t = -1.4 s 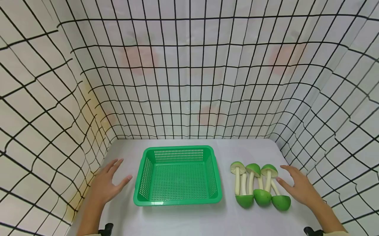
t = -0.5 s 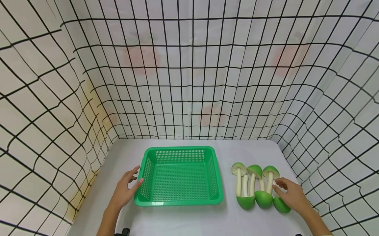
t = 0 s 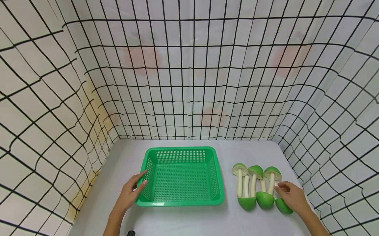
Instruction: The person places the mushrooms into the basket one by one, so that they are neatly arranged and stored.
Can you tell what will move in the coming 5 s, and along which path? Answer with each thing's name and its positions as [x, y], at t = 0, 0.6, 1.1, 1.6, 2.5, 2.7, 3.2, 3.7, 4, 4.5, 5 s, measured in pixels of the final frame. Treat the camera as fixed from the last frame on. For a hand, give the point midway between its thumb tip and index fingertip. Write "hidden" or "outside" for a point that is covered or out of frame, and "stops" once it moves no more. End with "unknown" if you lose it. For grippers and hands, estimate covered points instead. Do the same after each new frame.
green-capped toy mushroom: [282, 201] [281, 199] [282, 199] [283, 199] [275, 189] [270, 187] [256, 179] [243, 174] [235, 172] [216, 171] [204, 173]
right hand: [278, 185] [280, 189] [281, 189] [285, 188] [276, 178] [271, 176] [258, 169] [245, 163] [237, 162] [218, 162] [206, 164]

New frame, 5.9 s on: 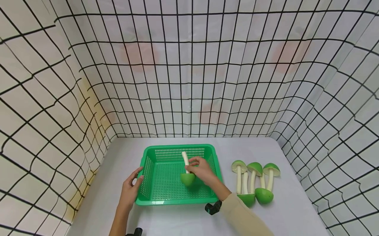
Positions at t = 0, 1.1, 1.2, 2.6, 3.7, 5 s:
green-capped toy mushroom: [187, 172] [168, 176] [167, 177] [158, 181] stops
right hand: [189, 164] [170, 170] [170, 171] [164, 176] [164, 172] [182, 167]

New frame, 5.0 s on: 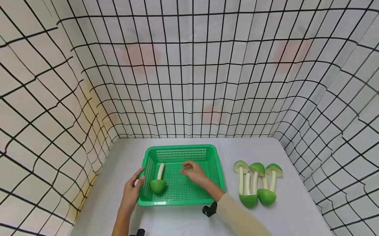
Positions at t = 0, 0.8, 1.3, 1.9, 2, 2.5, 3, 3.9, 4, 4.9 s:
right hand: [184, 167] [198, 165] [208, 163] [223, 160] [226, 159] [237, 160] [252, 163] [274, 173] [276, 175] [275, 178]

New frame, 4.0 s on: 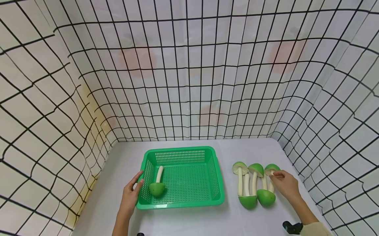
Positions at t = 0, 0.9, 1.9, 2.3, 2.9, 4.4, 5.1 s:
green-capped toy mushroom: [272, 176] [271, 176] [272, 174] [272, 173] [270, 168] [242, 158] [231, 155]
right hand: [274, 175] [274, 178] [275, 178] [275, 176] [273, 171] [244, 159] [232, 157]

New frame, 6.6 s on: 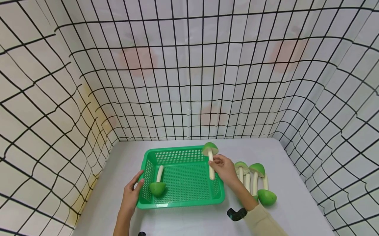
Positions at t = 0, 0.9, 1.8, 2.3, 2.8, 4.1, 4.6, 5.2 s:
green-capped toy mushroom: [211, 157] [198, 159] [187, 165] [184, 167] [180, 168] [171, 173] [168, 175] [167, 176]
right hand: [212, 159] [199, 161] [188, 167] [186, 168] [181, 170] [173, 175] [170, 176] [171, 178]

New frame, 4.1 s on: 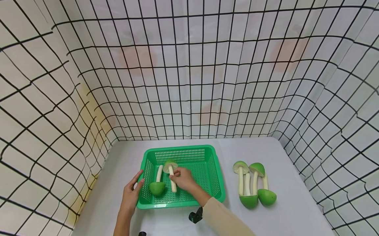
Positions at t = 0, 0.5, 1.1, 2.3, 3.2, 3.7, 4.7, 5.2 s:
right hand: [173, 174] [170, 176] [171, 178] [173, 179] [189, 173] [201, 167] [233, 163] [251, 165]

